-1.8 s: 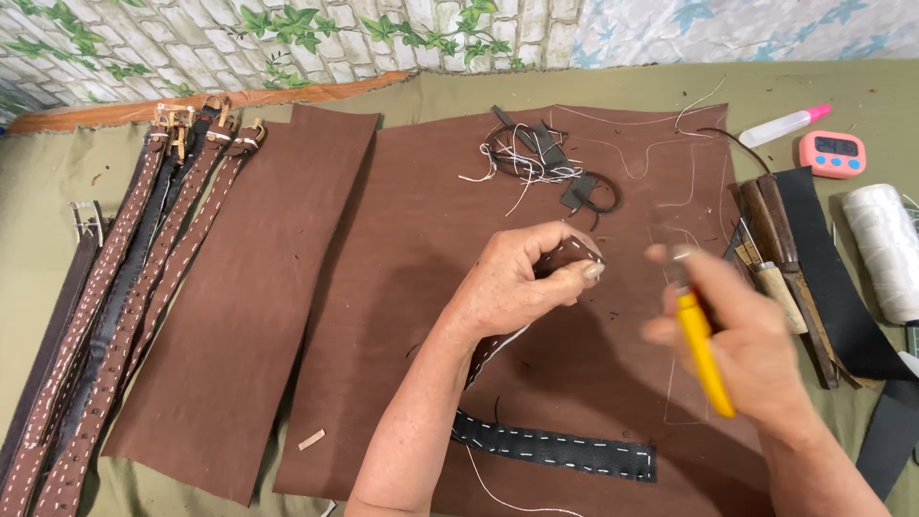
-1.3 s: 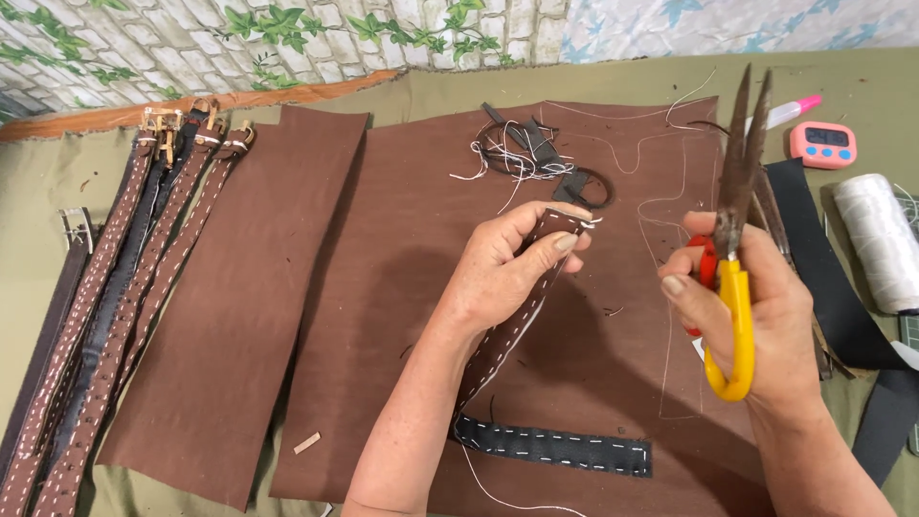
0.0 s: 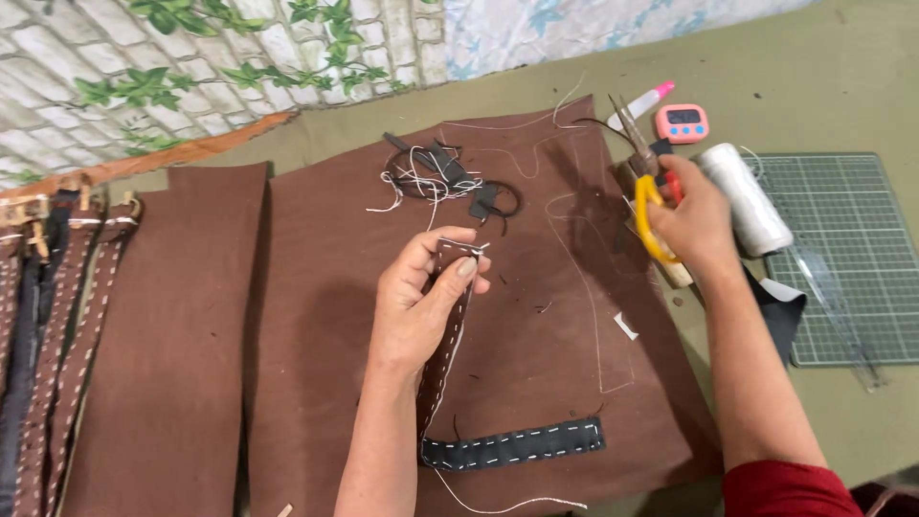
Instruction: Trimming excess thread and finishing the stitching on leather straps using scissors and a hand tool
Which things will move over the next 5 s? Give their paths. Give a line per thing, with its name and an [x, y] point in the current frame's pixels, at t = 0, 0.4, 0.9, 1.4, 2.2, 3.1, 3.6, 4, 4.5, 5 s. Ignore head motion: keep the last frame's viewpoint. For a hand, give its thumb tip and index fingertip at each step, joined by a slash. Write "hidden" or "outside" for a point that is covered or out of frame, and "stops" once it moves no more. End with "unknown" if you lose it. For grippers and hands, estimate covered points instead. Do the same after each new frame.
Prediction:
scissors with yellow and red handles: [646, 172] [688, 185] [675, 184] [682, 184] [654, 282] [647, 285] stops
stitched brown and black leather strap: [432, 448] [432, 459] [427, 460] [417, 494] [439, 500] [471, 497] [479, 489] [494, 489] [485, 494] [490, 486]
left hand: [468, 263]/[467, 233] [478, 271]/[479, 239] [475, 306]/[473, 284] [460, 313]/[454, 280] [477, 327]/[468, 298] [518, 335]/[507, 314] [519, 321]/[509, 309] [514, 314]/[506, 306] [514, 320]/[502, 297] [514, 321]/[505, 308]
right hand: [647, 207]/[660, 162] [694, 210]/[700, 175] [675, 209]/[684, 174] [687, 219]/[692, 183] [652, 315]/[658, 298] [536, 318]/[543, 323] [533, 305]/[551, 335] [547, 301]/[568, 323] [538, 319]/[567, 307] [540, 312]/[562, 334]

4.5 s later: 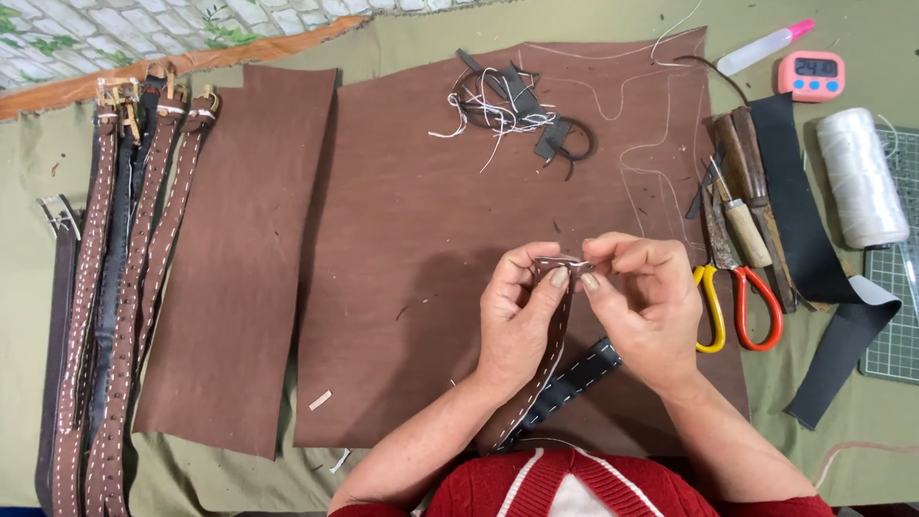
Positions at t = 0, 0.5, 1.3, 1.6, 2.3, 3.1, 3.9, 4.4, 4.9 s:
stitched brown and black leather strap: [503, 427] [508, 421] [497, 428] [502, 429] [494, 431] [494, 437] [480, 445] [480, 444] [492, 442]
left hand: [562, 272]/[555, 246] [562, 273]/[556, 258] [567, 276]/[560, 263] [564, 272]/[557, 258] [549, 264]/[533, 254] [559, 276]/[546, 268] [592, 287]/[585, 287] [576, 286]/[575, 279] [566, 280]/[567, 271]
right hand: [588, 275]/[622, 268] [592, 269]/[611, 295] [586, 266]/[599, 295] [585, 260]/[598, 298] [610, 268]/[635, 286] [589, 274]/[600, 307] [598, 283]/[617, 321] [588, 283]/[607, 314] [589, 271]/[605, 311]

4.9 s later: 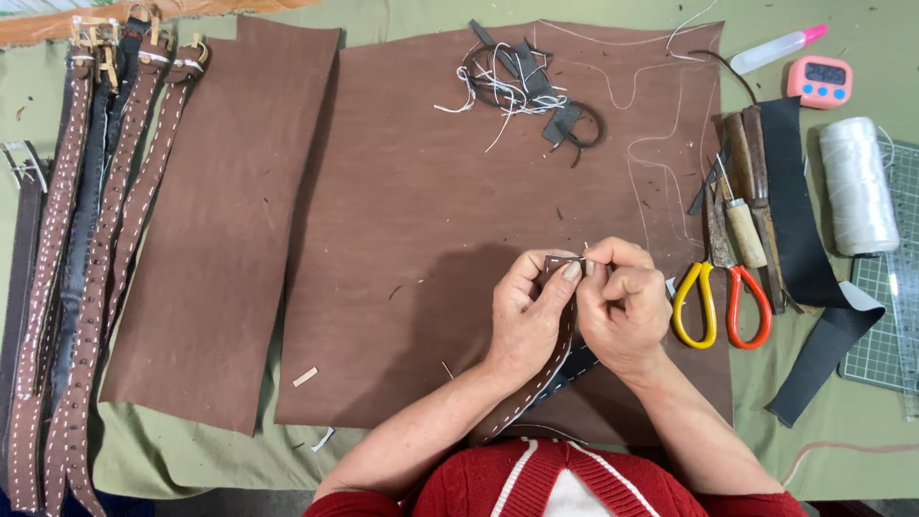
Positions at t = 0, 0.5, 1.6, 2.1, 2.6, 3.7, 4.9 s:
stitched brown and black leather strap: [488, 425] [477, 426] [476, 425] [475, 427] [476, 428] [473, 431] [466, 437]
left hand: [574, 264]/[576, 256] [583, 259]/[582, 255] [571, 259]/[572, 251] [570, 260]/[572, 254] [576, 261]/[574, 251] [564, 265]/[553, 250] [563, 276]/[555, 251]
right hand: [597, 257]/[611, 299] [595, 264]/[617, 290] [590, 266]/[593, 261] [593, 262]/[586, 238] [587, 264]/[583, 262] [577, 269]/[582, 274] [585, 270]/[580, 281]

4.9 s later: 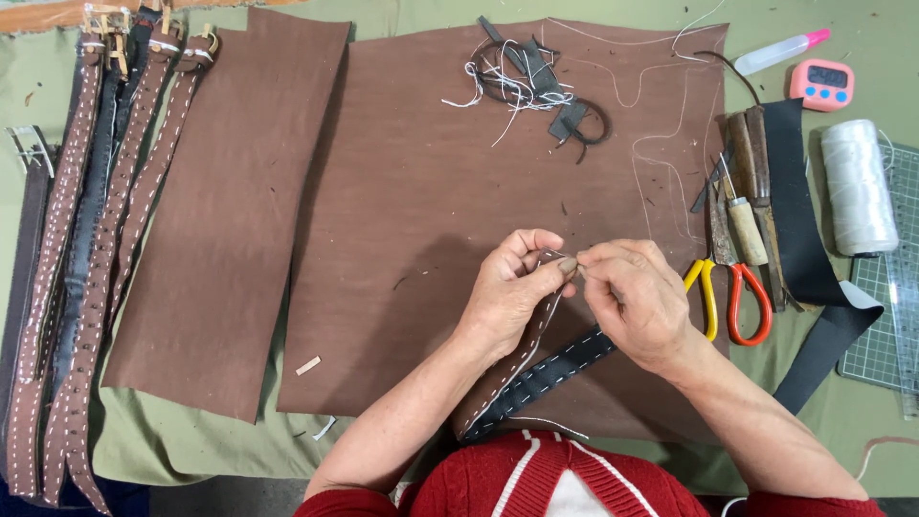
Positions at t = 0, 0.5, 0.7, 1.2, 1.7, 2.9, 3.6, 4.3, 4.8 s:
stitched brown and black leather strap: [470, 424] [478, 420] [480, 421] [472, 425] [477, 425] [467, 428] [495, 429] [452, 392] [467, 403]
left hand: [568, 266]/[560, 243] [577, 267]/[581, 266] [572, 266]/[575, 266] [558, 263]/[549, 245] [562, 265]/[568, 262] [553, 270]/[548, 246] [562, 257]/[556, 246] [490, 207]/[476, 195] [519, 225]/[514, 205]
right hand: [590, 260]/[586, 270] [593, 259]/[614, 259] [591, 258]/[611, 254] [601, 266]/[602, 280] [575, 272]/[600, 263] [578, 268]/[585, 292] [590, 258]/[595, 258] [742, 236]/[753, 218] [746, 243]/[759, 223]

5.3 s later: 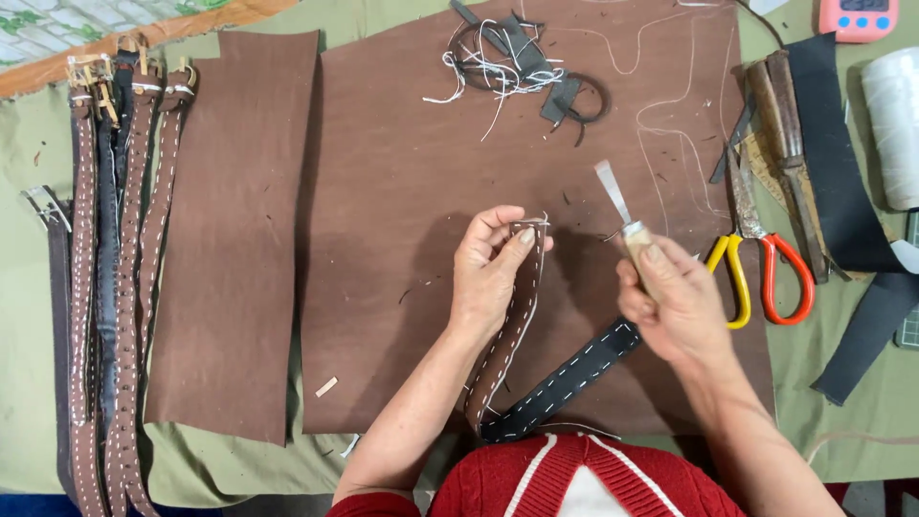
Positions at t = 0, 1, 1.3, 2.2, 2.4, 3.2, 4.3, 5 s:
stitched brown and black leather strap: [485, 421] [486, 423] [478, 421] [480, 426] [478, 428] [474, 431] [480, 430] [474, 380]
awl with pale wooden handle: [642, 256] [589, 316] [583, 319] [579, 323] [578, 323] [578, 326] [582, 334] [613, 268]
left hand: [529, 235]/[519, 212] [524, 242]/[537, 224] [522, 247]/[544, 226] [533, 258]/[526, 230] [537, 259]/[529, 234] [543, 271]/[535, 251] [538, 269]/[535, 246] [556, 220]/[561, 208]
right hand: [642, 251]/[626, 236] [593, 328]/[579, 274] [588, 331]/[573, 280] [583, 331]/[571, 274] [583, 327]/[570, 271] [583, 330]/[574, 273] [591, 337]/[570, 277] [608, 269]/[602, 238]

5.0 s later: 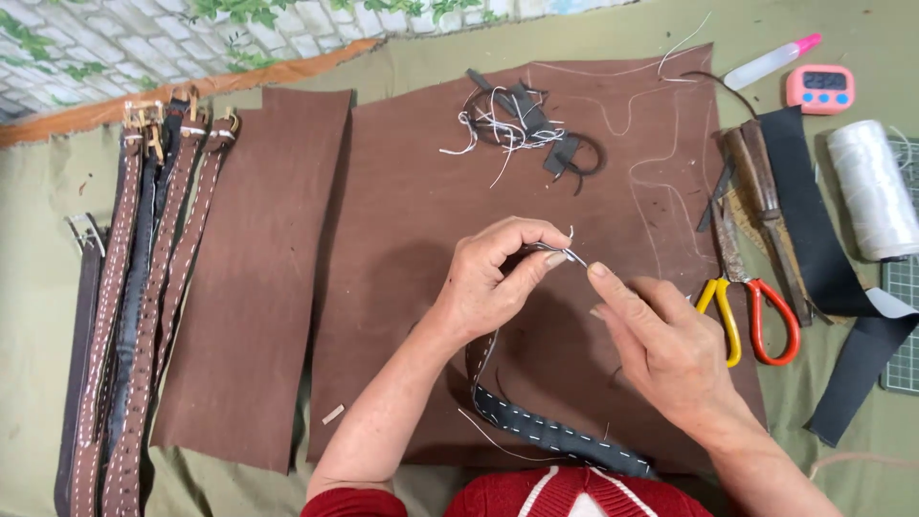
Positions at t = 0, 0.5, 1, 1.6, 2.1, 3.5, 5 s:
stitched brown and black leather strap: [484, 399] [491, 394] [482, 396] [477, 393] [473, 392] [472, 392] [463, 413]
awl with pale wooden handle: [610, 293] [634, 333] [618, 335] [588, 306] [582, 316] [575, 302] [602, 349]
left hand: [560, 255]/[564, 244] [557, 254]/[562, 251] [551, 257]/[557, 255] [542, 257]/[548, 261] [535, 263]/[541, 265] [533, 257]/[536, 262] [534, 311]/[544, 329]
right hand: [607, 302]/[601, 272] [627, 319]/[589, 279] [611, 322]/[581, 280] [585, 320]/[573, 280] [582, 323]/[565, 282] [574, 320]/[561, 285] [579, 363]/[600, 334]

